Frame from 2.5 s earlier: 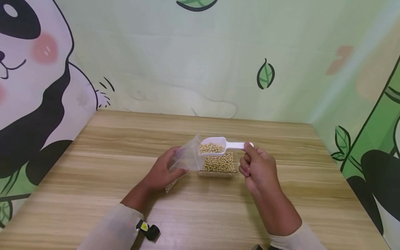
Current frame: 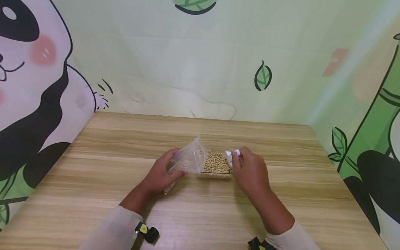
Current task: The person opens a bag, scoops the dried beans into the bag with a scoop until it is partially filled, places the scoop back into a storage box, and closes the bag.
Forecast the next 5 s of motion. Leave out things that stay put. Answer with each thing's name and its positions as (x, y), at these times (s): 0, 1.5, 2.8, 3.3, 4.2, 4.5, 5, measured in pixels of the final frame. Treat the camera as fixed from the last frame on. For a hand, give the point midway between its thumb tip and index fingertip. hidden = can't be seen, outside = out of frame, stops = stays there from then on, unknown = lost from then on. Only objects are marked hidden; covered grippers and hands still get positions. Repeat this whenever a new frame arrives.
white plastic scoop: (231, 156) (231, 159) (230, 158) (231, 157) (230, 152) (229, 149) (221, 151)
right hand: (231, 154) (241, 154) (244, 154) (245, 153) (248, 149) (248, 147) (242, 149)

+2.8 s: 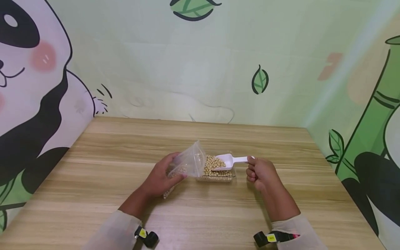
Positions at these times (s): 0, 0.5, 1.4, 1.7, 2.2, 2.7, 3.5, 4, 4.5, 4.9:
white plastic scoop: (229, 161) (229, 160) (229, 155) (228, 152) (220, 154) (217, 154) (224, 149) (231, 154) (227, 156) (228, 160)
right hand: (243, 156) (243, 156) (246, 151) (246, 150) (241, 151) (232, 151) (236, 150) (233, 153) (225, 160) (228, 159)

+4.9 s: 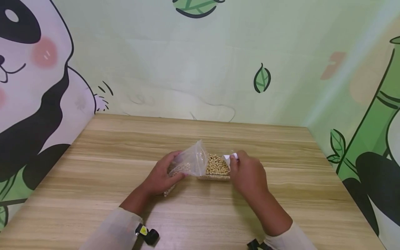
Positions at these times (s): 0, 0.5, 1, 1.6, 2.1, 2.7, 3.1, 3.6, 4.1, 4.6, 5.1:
right hand: (229, 158) (238, 155) (241, 156) (238, 156) (235, 158) (239, 156) (241, 155) (243, 154) (245, 154) (246, 153) (247, 150)

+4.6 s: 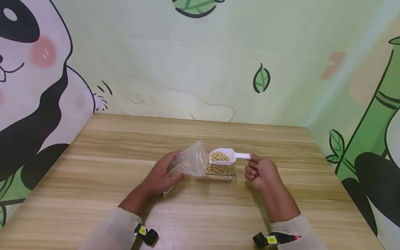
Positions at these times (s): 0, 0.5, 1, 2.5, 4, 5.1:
white plastic scoop: (229, 156) (228, 154) (223, 153) (229, 147) (226, 155) (229, 158)
right hand: (245, 153) (247, 150) (243, 150) (242, 146) (226, 160) (239, 156)

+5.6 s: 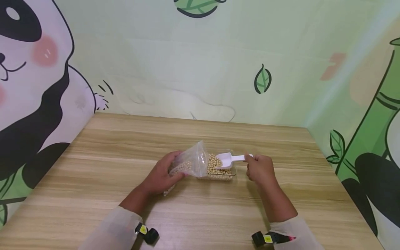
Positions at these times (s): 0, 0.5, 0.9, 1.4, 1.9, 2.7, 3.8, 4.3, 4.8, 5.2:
white plastic scoop: (229, 160) (226, 161) (227, 161) (227, 160) (228, 158) (231, 154) (221, 153) (223, 151) (231, 151) (231, 154)
right hand: (239, 156) (236, 157) (241, 157) (241, 156) (244, 155) (248, 151) (237, 149) (237, 148) (238, 148) (229, 152)

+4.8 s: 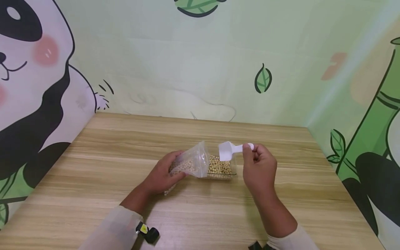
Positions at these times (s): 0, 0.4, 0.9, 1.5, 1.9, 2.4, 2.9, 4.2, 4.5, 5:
white plastic scoop: (231, 150) (231, 154) (227, 157) (231, 161) (230, 163) (228, 164) (228, 164) (228, 159) (229, 158) (231, 154)
right hand: (238, 147) (230, 151) (226, 158) (236, 154) (239, 155) (238, 156) (240, 156) (245, 156) (246, 154) (250, 152)

